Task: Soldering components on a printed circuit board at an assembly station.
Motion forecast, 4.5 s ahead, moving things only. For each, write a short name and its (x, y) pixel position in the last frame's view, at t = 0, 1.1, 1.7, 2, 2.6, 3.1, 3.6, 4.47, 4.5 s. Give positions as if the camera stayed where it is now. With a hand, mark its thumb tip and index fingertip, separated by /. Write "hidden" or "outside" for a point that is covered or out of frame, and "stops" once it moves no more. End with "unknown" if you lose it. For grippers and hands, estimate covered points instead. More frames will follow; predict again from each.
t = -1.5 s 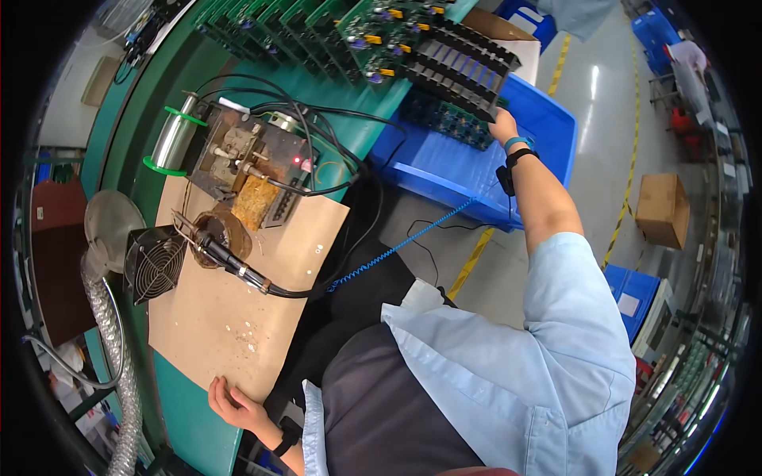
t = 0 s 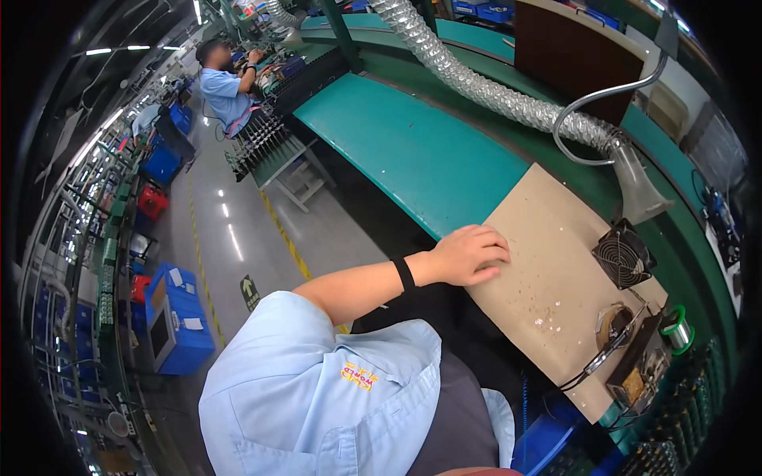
green circuit board panel: hidden outside (569, 295) (584, 341) (575, 309) (572, 300) (559, 296) stops
stack of green circuit board panels: hidden (574, 464) (574, 464) (574, 464) (574, 464) (574, 464) (571, 463) (564, 449) (564, 449)
left hand: (496, 270)/(506, 262) (486, 279)/(504, 269) (521, 352)/(567, 282) (558, 335)/(587, 295) (575, 303)/(593, 285) (578, 290)/(589, 277) (563, 291)/(575, 269) stops
right hand: (569, 458)/(569, 463) outside (531, 365)/(550, 352) (530, 421)/(559, 407) (565, 475)/outside (551, 472)/(554, 470) (562, 475)/(565, 474) (548, 462)/(560, 464) (548, 462)/(560, 464)

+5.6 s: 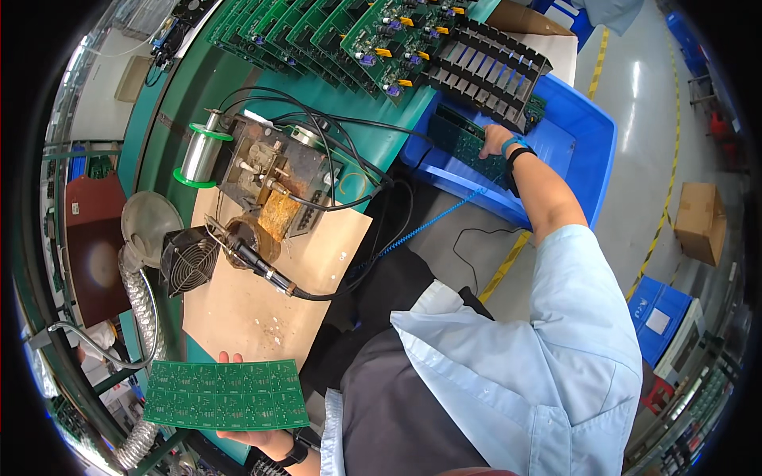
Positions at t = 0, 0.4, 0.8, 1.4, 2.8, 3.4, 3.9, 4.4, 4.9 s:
green circuit board panel: (227, 391) (228, 391) (237, 415) (239, 446) outside (284, 465) (283, 462) outside (215, 443)
stack of green circuit board panels: (470, 145) (486, 141) (539, 143) (645, 241) (222, 426) (211, 405) (213, 409) (214, 427) (214, 427)
right hand: (483, 158)/(485, 131) (498, 157)/(499, 135) (538, 153)/(547, 140) (639, 225)/(639, 205) (214, 405)/(215, 393) (201, 400)/(210, 386) (215, 397)/(212, 372) (261, 346)/(252, 330) (307, 273)/(278, 252)

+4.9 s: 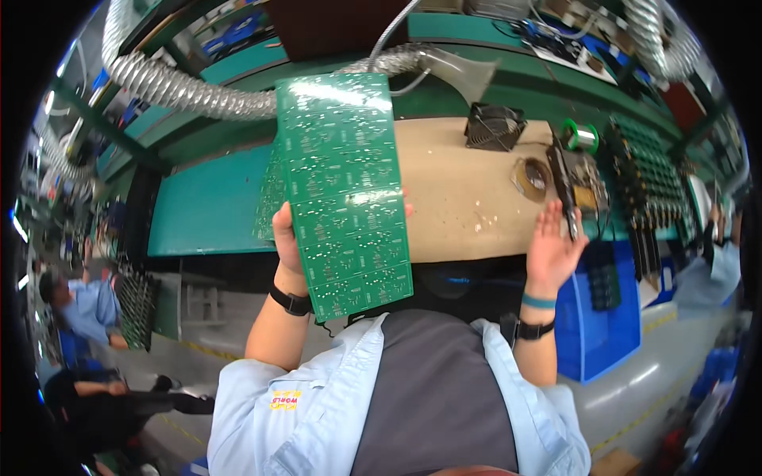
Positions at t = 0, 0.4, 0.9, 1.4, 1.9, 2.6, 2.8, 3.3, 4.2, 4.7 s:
green circuit board panel: (345, 196) (383, 195) (385, 186) (403, 185) (426, 188) (438, 189) (439, 187) (439, 196) (440, 188) (441, 184)
soldering iron: (564, 200) (578, 202) (569, 184) (570, 202) (579, 221) (574, 210) (572, 210) (553, 214) (543, 207) (545, 205)
left hand: (288, 199)/(368, 172) (307, 195)/(353, 164) (311, 175)/(349, 146) (328, 164)/(380, 140) (348, 160)/(399, 140) (375, 156)/(419, 147) (377, 157)/(419, 148) (377, 170)/(417, 160) (387, 207)/(427, 191) (393, 229)/(433, 195)
right hand: (583, 233)/(576, 209) (592, 226)/(586, 207) (593, 213)/(577, 196) (591, 229)/(587, 211) (606, 245)/(594, 225) (603, 246)/(590, 221) (597, 252)/(592, 227) (574, 256)/(577, 231) (564, 258)/(570, 233) (563, 262)/(567, 231)

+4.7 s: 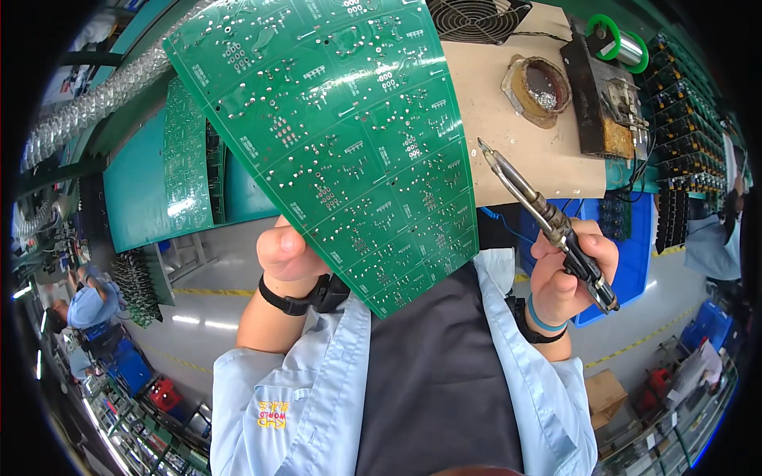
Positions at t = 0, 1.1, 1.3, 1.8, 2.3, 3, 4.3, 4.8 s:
green circuit board panel: (345, 143) (365, 133) (363, 132) (371, 129) (372, 132) (381, 131) (365, 146) (370, 149)
soldering iron: (556, 226) (553, 215) (553, 213) (551, 212) (554, 208) hidden (522, 218) (525, 214)
left hand: (267, 254)/(331, 170) (302, 271)/(365, 182) (308, 267)/(369, 184) (332, 241)/(393, 169) (339, 232)/(395, 140) (357, 225)/(403, 142) (321, 199)/(377, 128) (317, 188)/(382, 131)
right hand: (564, 298)/(587, 229) (550, 288)/(583, 221) stops

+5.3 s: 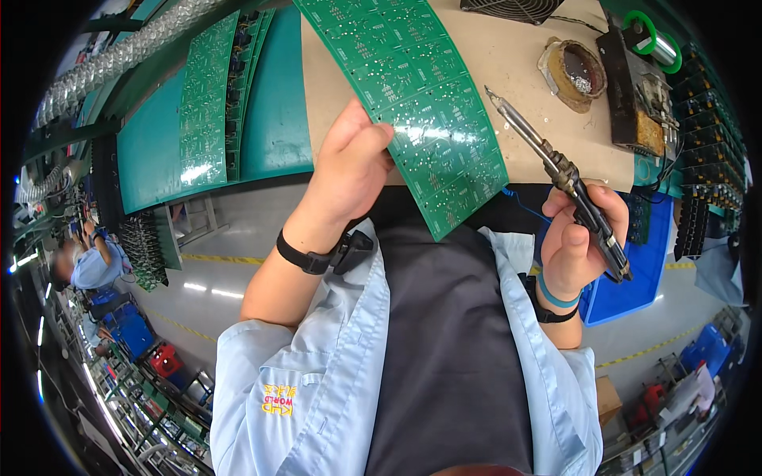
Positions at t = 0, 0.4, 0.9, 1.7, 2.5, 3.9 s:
soldering iron: (564, 175) (528, 173) (503, 170) (498, 162) (493, 157) (486, 151)
left hand: (385, 115)/(410, 85) (382, 127)/(395, 102) (390, 135)/(398, 104) (397, 134)/(404, 100) (397, 132)/(400, 100) (395, 128)/(399, 100)
right hand: (574, 240)/(592, 182) (538, 228)/(560, 175) (507, 219)/(533, 177) (502, 207)/(524, 165) (498, 198)/(518, 158) (492, 190)/(513, 153)

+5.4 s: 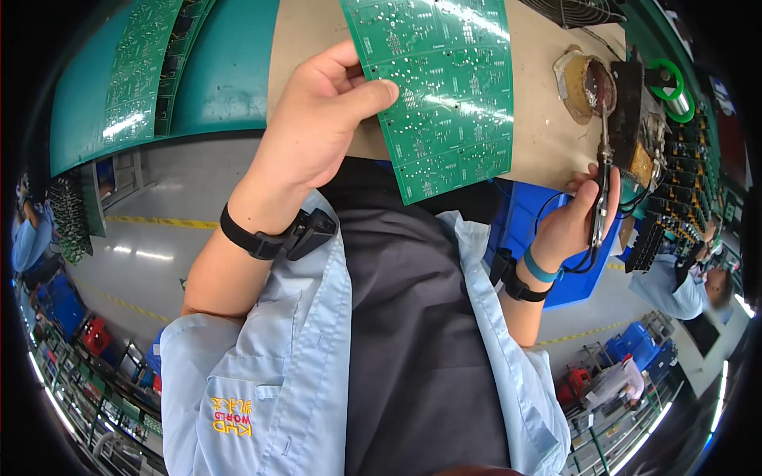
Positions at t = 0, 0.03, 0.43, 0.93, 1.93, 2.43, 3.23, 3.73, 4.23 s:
green circuit board panel: (438, 77) (439, 79) (442, 100) (448, 114) (442, 92) (442, 86) (424, 13) (598, 219) (506, 249)
soldering iron: (604, 164) (605, 164) (604, 167) (607, 177) (567, 174) (577, 173) (598, 177) (615, 218) (612, 172)
left hand: (396, 87)/(409, 55) (395, 87)/(408, 55) (395, 85)/(406, 57) (445, 88)/(458, 31) (411, 115)/(412, 58) (422, 126)/(418, 62) (393, 126)/(402, 66) (343, 128)/(425, 60) (349, 129)/(313, 8)
right hand: (600, 192)/(616, 180) (600, 192)/(616, 180) (600, 194)/(612, 177) (611, 221)/(613, 185) (571, 227)/(584, 184) (582, 225)/(593, 184) (595, 212)/(606, 187) (593, 201)/(606, 184) (614, 202)/(625, 184)

